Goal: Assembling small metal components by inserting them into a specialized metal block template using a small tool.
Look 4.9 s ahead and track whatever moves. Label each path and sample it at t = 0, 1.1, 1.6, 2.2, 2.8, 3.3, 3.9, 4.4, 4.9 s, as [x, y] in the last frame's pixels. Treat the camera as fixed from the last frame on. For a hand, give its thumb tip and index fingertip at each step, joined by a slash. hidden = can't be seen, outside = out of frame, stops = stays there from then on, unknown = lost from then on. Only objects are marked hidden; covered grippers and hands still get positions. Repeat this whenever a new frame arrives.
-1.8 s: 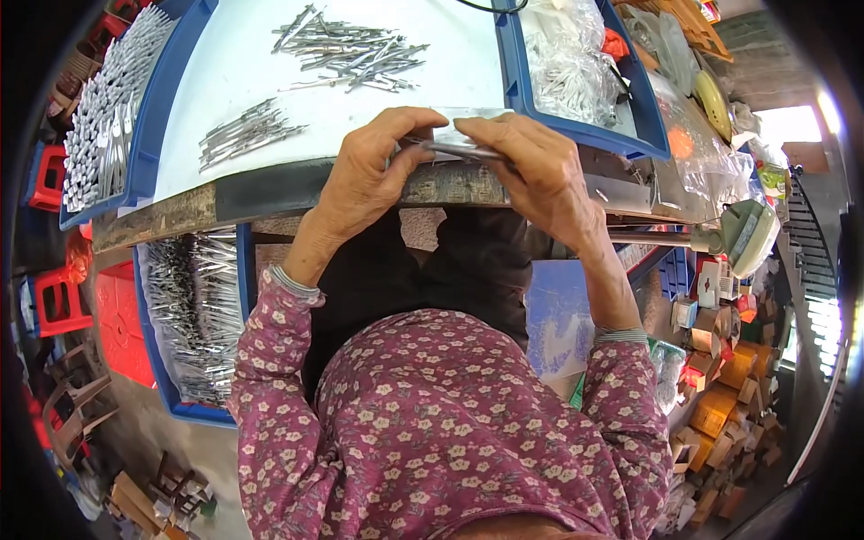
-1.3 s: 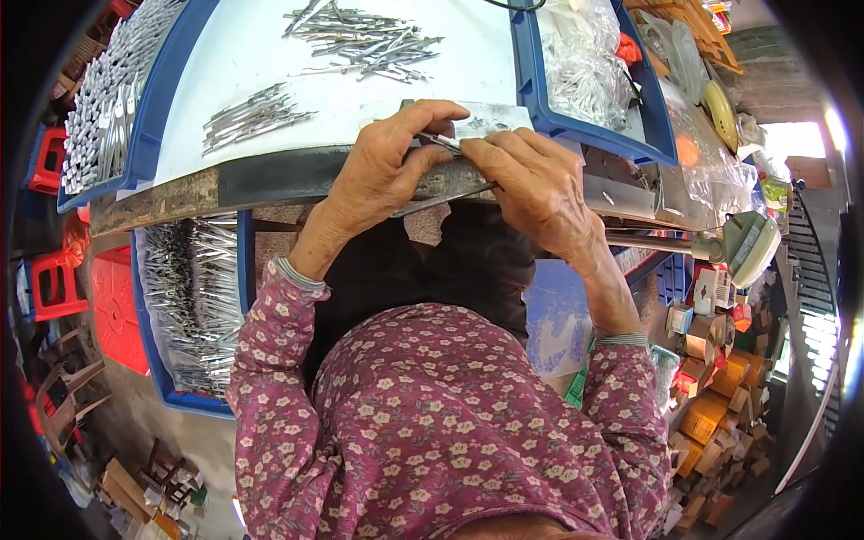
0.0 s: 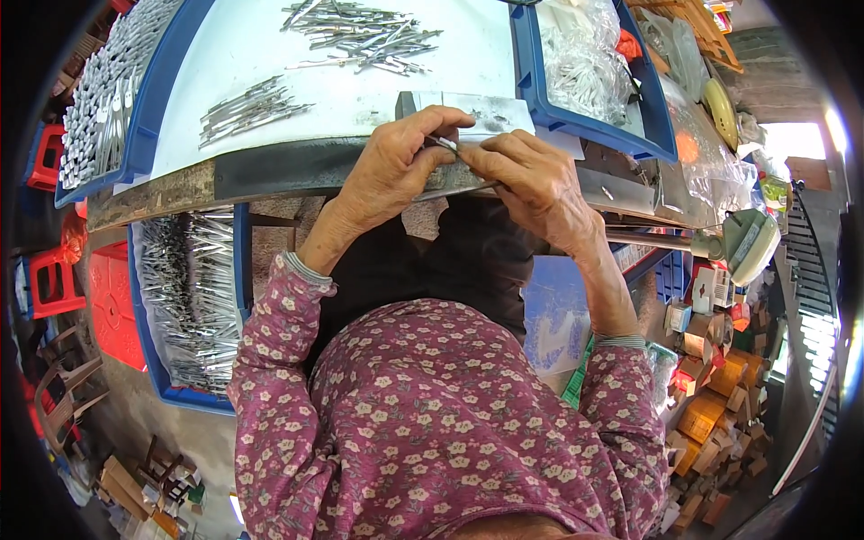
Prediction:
small hammer-like tool with thin metal shaft and dark head: [462, 190] [513, 78] [507, 83] [578, 117] [592, 72] [558, 71] [551, 69] [557, 72] [567, 59]
slim metal component: [447, 143] [453, 129] [454, 132] [468, 129] [484, 123] [388, 120] [241, 98] [266, 85] hidden
left hand: [447, 153]/[471, 120] [437, 129]/[439, 122] [440, 125]/[438, 120] [434, 124]/[436, 118] [457, 128]/[461, 121] [354, 133]/[352, 126] [217, 115]/[217, 109] [243, 95]/[245, 86] [293, 72]/[296, 66]
right hand: [494, 177]/[468, 149] [474, 96]/[476, 78] [458, 112]/[479, 103] [535, 112]/[541, 116] [597, 99]/[596, 91] [573, 97]/[574, 90] [572, 97]/[573, 89] [576, 96]/[577, 90] [573, 81]/[580, 77]

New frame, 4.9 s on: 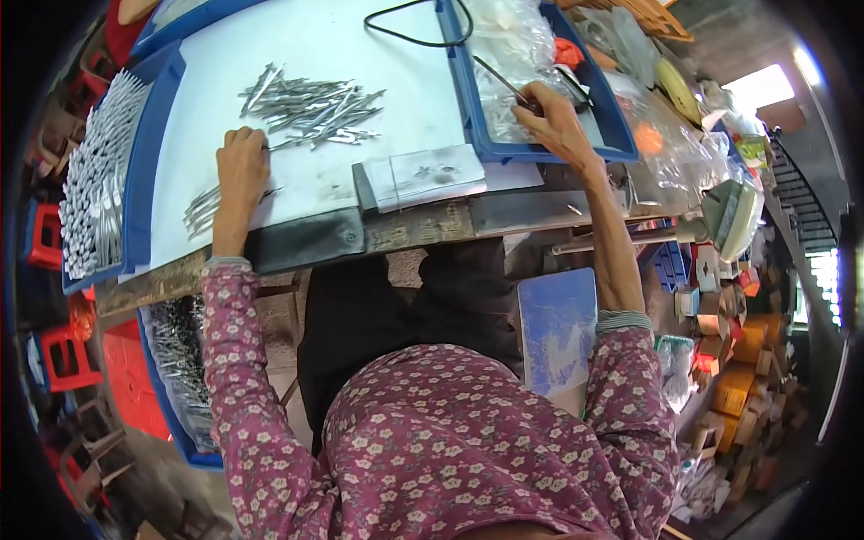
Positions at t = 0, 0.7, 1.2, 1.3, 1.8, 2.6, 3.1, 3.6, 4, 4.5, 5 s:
small hammer-like tool with thin metal shaft and dark head: [510, 88] [530, 82] [536, 105] [518, 115] [497, 215] [479, 154] [469, 121] [466, 134] [474, 129] [497, 136] [491, 141]
slim metal component: [294, 142] [297, 136] [448, 202] [452, 204] [442, 201] [430, 179] [426, 179] stops
small white plastic insert: hidden hidden [475, 143] [459, 163] [444, 203] hidden hidden hidden hidden hidden hidden
left hand: [262, 151]/[264, 146] [276, 145]/[274, 135] [416, 202]/[416, 192] [420, 204]/[418, 195] [422, 205]/[427, 197] [411, 188]/[413, 180] [399, 186]/[398, 178] stops
right hand: [519, 109]/[526, 103] [524, 114]/[516, 97] [493, 131]/[497, 127] [480, 157]/[486, 152] [476, 218]/[471, 202] [471, 193]/[450, 180] [433, 154]/[426, 139] [428, 155]/[441, 138] [434, 158]/[450, 148] [455, 154]/[471, 150] [443, 160]/[460, 148]

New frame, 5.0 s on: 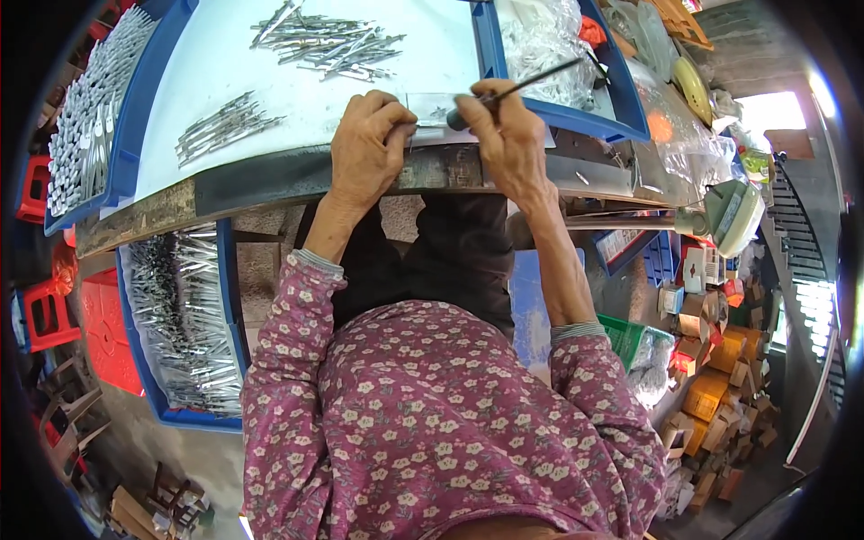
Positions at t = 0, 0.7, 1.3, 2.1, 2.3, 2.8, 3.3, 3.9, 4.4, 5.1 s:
small hammer-like tool with thin metal shaft and dark head: [510, 92] [526, 62] [528, 74] [543, 48] [547, 41] [508, 71] [507, 79] [422, 156] [416, 189] [434, 144]
slim metal component: [429, 127] [457, 123] [399, 114] [227, 147] [251, 136] hidden hidden hidden hidden hidden
slim metal component: hidden hidden hidden hidden hidden [353, 55] [338, 59] [411, 129] [407, 138] [427, 126]
small white plastic insert: hidden hidden hidden hidden hidden [472, 83] [463, 89] [416, 121] hidden hidden
left hand: [406, 127]/[408, 121] [431, 130]/[435, 122] [367, 127]/[368, 120] [208, 158]/[207, 151] [233, 134]/[234, 126] [336, 80]/[338, 67] [317, 76]/[315, 72] [378, 123]/[385, 115] [388, 130]/[396, 125] [402, 125]/[407, 120]
right hand: [459, 104]/[477, 96] [547, 80]/[540, 72] [550, 99]/[540, 89] [542, 68]/[547, 66] [536, 66]/[539, 59] [476, 101]/[473, 81] [466, 106]/[464, 84] [453, 147]/[434, 124] [453, 163]/[429, 142] [467, 140]/[444, 123]

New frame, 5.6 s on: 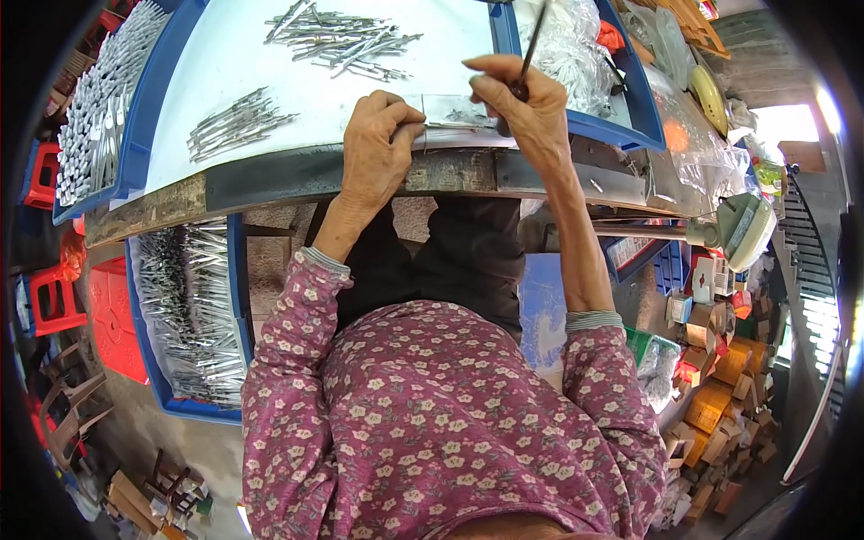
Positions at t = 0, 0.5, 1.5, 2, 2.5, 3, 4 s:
small hammer-like tool with thin metal shaft and dark head: [524, 70] [499, 76] [574, 104] [603, 89] [525, 61] [548, 73] [567, 50]
slim metal component: [452, 126] [438, 127] [454, 128] [470, 126] [395, 122] [241, 142] hidden
left hand: [416, 127]/[416, 122] [419, 127]/[419, 124] [419, 126]/[421, 118] [439, 129]/[441, 123] [369, 133]/[369, 125] [225, 160]/[222, 154] [332, 74]/[332, 64]
right hand: [474, 86]/[466, 69] [458, 96]/[473, 82] [533, 102]/[538, 103] [591, 89]/[593, 85] [546, 80]/[539, 70] [553, 84]/[554, 78] [536, 74]/[539, 67]

